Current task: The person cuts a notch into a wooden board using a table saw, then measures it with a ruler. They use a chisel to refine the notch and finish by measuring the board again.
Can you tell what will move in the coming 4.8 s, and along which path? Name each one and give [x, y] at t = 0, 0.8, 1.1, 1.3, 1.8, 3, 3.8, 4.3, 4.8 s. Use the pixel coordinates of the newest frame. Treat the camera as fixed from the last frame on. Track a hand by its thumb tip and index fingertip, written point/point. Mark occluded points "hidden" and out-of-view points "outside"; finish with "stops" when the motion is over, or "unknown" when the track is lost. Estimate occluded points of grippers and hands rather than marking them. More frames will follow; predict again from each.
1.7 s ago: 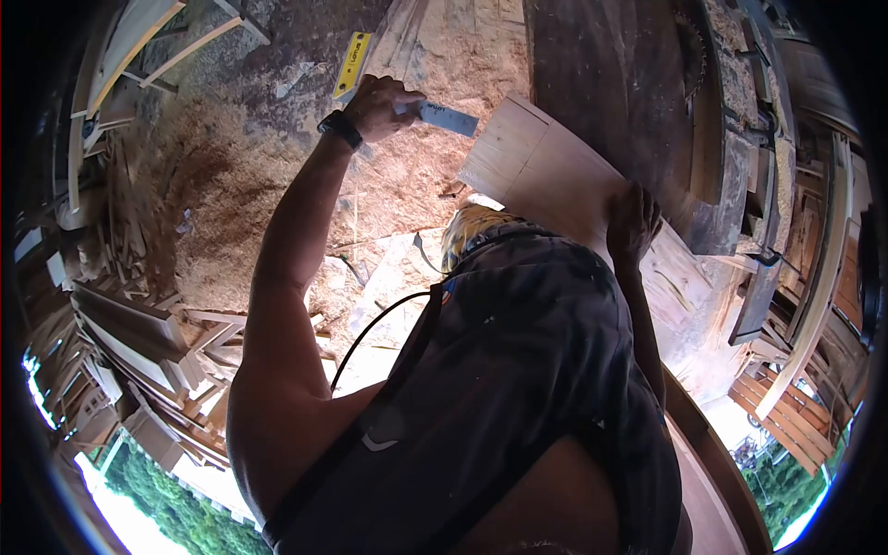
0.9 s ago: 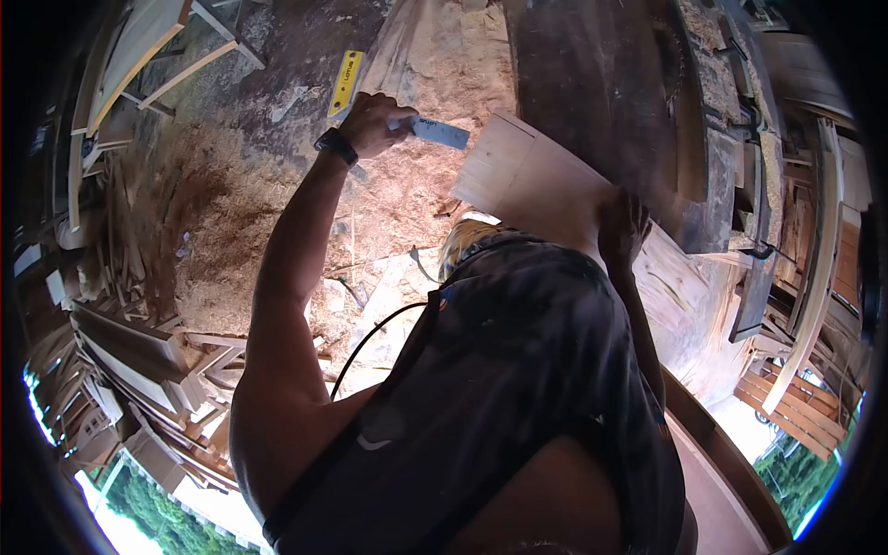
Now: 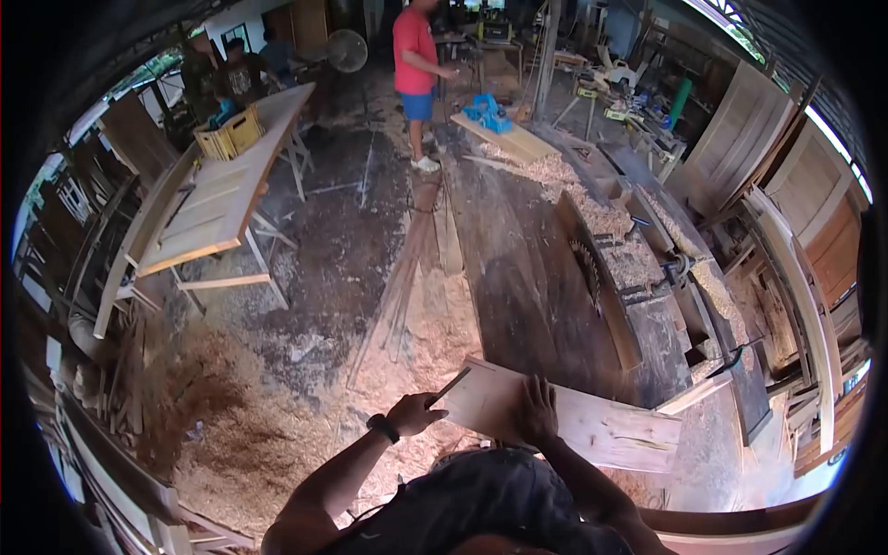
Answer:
light wooden board: [566, 419] [583, 424] [589, 429] [585, 428] [587, 427] [570, 425] [592, 427] [603, 414] [605, 410]
try square with yellow handle: [431, 401] [479, 393] [484, 388] [479, 392] [477, 385] hidden [433, 406] [458, 364] [454, 339]
left hand: [446, 415]/[437, 397] [502, 405]/[473, 369] [504, 406]/[472, 373] [502, 407]/[472, 378] [494, 404]/[465, 378] [466, 402]/[438, 391] [452, 393]/[443, 402] [482, 357]/[466, 365] [480, 338]/[465, 345]
right hand: [511, 409]/[525, 381] [598, 429]/[599, 408] unknown

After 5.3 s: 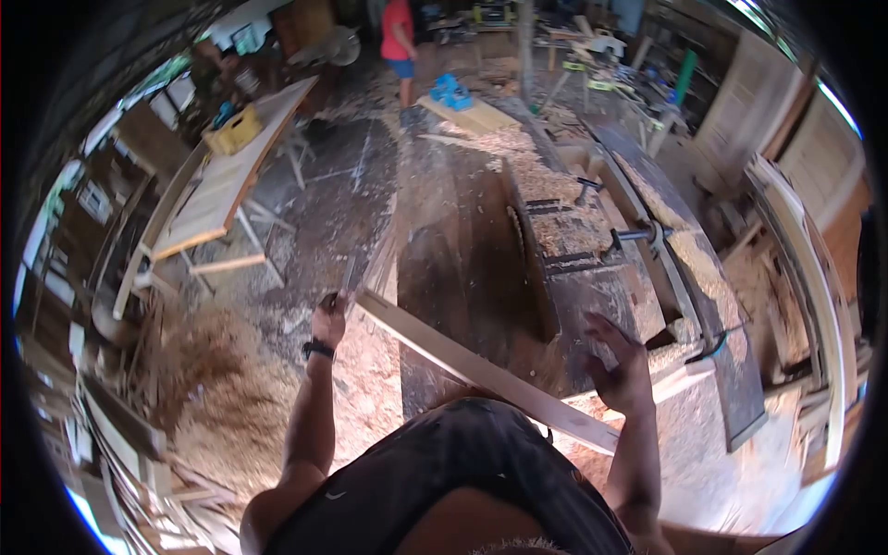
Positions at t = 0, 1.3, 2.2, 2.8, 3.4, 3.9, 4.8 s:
try square with yellow handle: [343, 291] [347, 319] [347, 325] stops
left hand: [344, 292]/[342, 298] [362, 317]/[352, 309] [371, 320]/[345, 330] stops
right hand: [585, 360]/[592, 314] [496, 367]/[495, 331] [498, 341]/[493, 345] [498, 345]/[493, 347] [495, 345]/[490, 346] [488, 356]/[488, 350] [489, 358]/[484, 353]

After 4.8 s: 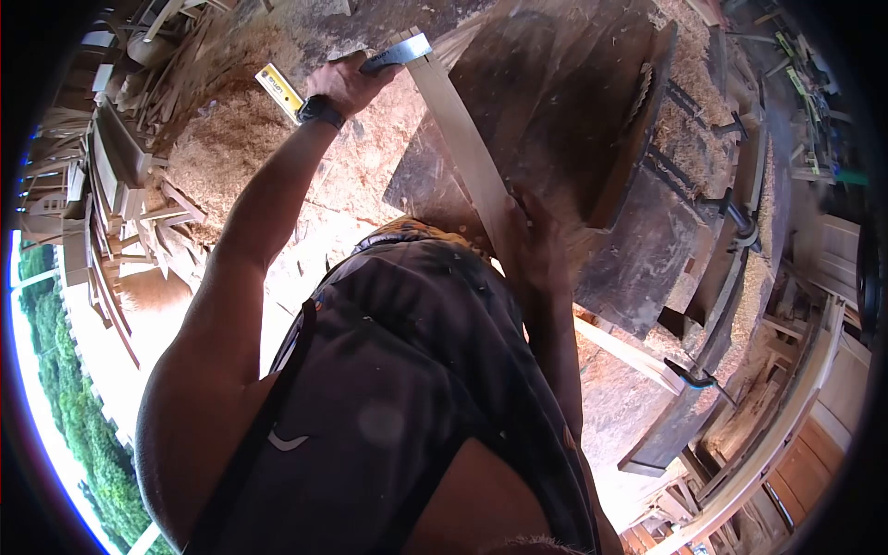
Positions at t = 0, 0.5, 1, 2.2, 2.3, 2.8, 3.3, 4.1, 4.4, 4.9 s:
light wooden board: [491, 197] [490, 211] [490, 218] [486, 201] [487, 197] [481, 177] [469, 173] [452, 141] [451, 141] [453, 150]
left hand: [397, 73]/[367, 66] [399, 74]/[366, 65] [398, 68]/[371, 67] [398, 70]/[375, 76] [399, 70]/[374, 78] [398, 68]/[370, 81] [398, 72]/[371, 80] [399, 74]/[375, 82] [398, 73]/[370, 82] [399, 72]/[367, 74]
right hand: [515, 202]/[515, 190] [511, 206]/[511, 196] [510, 210]/[520, 194] [511, 208]/[519, 195] [510, 206]/[518, 193] [464, 204]/[505, 149] [407, 103]/[440, 45] [418, 94]/[435, 46] stops

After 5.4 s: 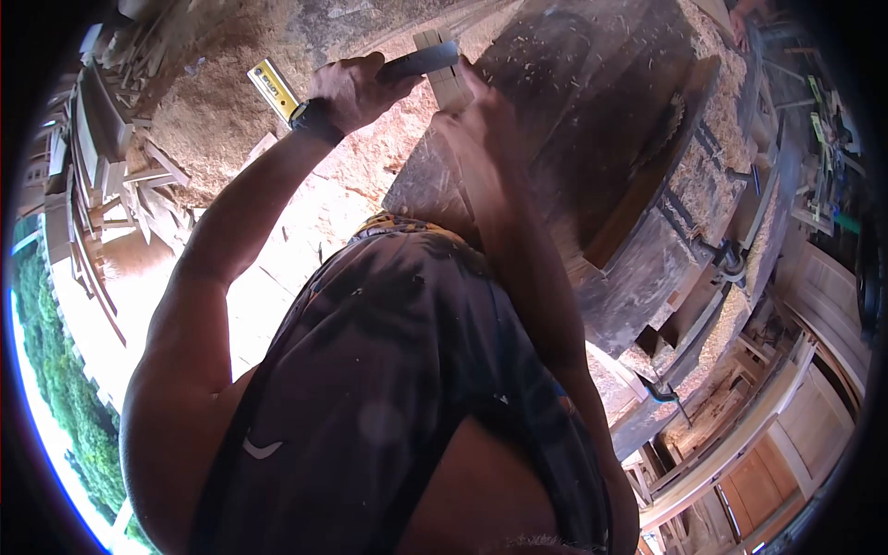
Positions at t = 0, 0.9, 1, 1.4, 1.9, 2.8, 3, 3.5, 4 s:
light wooden board: [458, 160] [467, 181] [466, 191] [466, 194] [462, 173] [497, 231] [493, 223] stops
try square with yellow handle: [383, 74] [368, 103] [350, 127] [328, 216] [325, 222] [346, 221] [350, 220] [334, 236] [346, 227]
left hand: [416, 85]/[375, 78] [387, 109]/[354, 120] [367, 132]/[337, 144] [338, 222]/[315, 231] [327, 239]/[323, 226] [351, 232]/[325, 237] [358, 226]/[331, 237] [341, 239]/[322, 249] [344, 242]/[343, 235]
right hand: [446, 113]/[466, 59] [426, 111]/[462, 55] [425, 114]/[464, 56] [433, 113]/[464, 72] [441, 106]/[467, 65] [455, 241]/[503, 189] [462, 216]/[485, 186] [482, 194]/[478, 167] [465, 213]/[480, 173]

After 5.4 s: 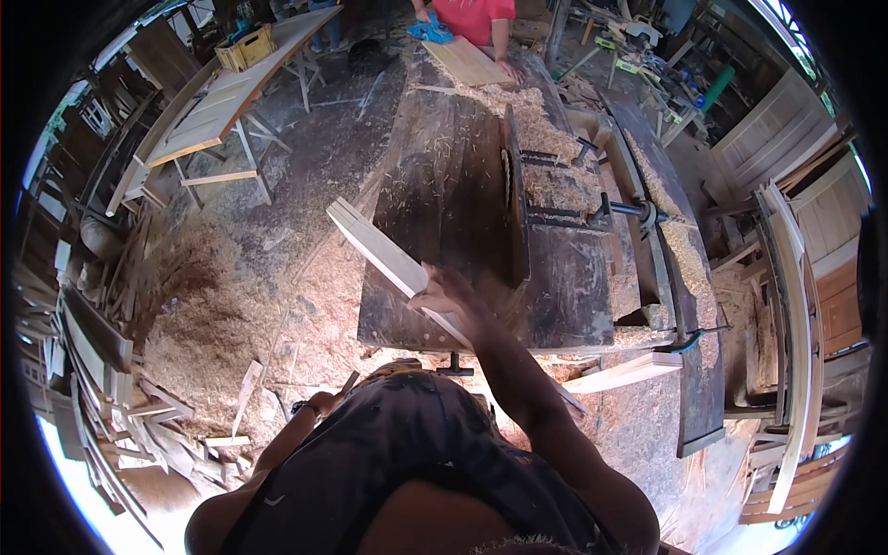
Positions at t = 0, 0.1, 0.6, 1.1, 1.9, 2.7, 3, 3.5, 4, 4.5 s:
light wooden board: [431, 300] [431, 299] [433, 300] [435, 300] [418, 292] stops
try square with yellow handle: [344, 388] [344, 387] [307, 313] [337, 206] stops
left hand: [345, 401]/[342, 399] [346, 400]/[341, 398] [320, 315]/[306, 330] [351, 202]/[320, 194] [354, 205]/[337, 206] stops
right hand: [410, 298]/[405, 274] [411, 297]/[406, 274] [406, 298]/[407, 274] [414, 302]/[417, 278] [411, 307]/[417, 277] [407, 307]/[410, 284] [412, 278]/[405, 283] [408, 304]/[405, 279] [414, 286]/[414, 275] [408, 304]/[404, 280]

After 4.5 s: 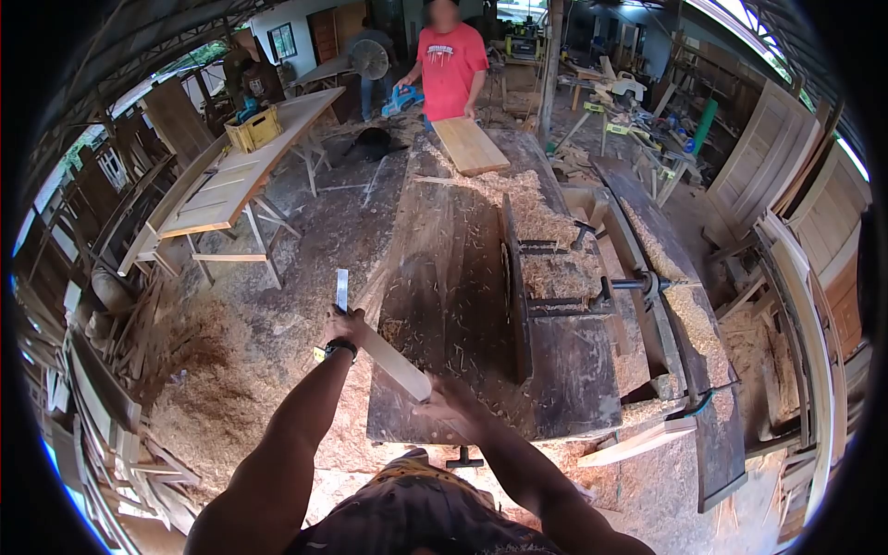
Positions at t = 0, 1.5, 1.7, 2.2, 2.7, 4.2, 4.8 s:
right hand: [415, 404]/[411, 380] [418, 407]/[412, 380] [419, 407]/[415, 380] [415, 405]/[410, 382] [413, 403]/[410, 380] [418, 394]/[412, 381] [421, 383]/[411, 380]

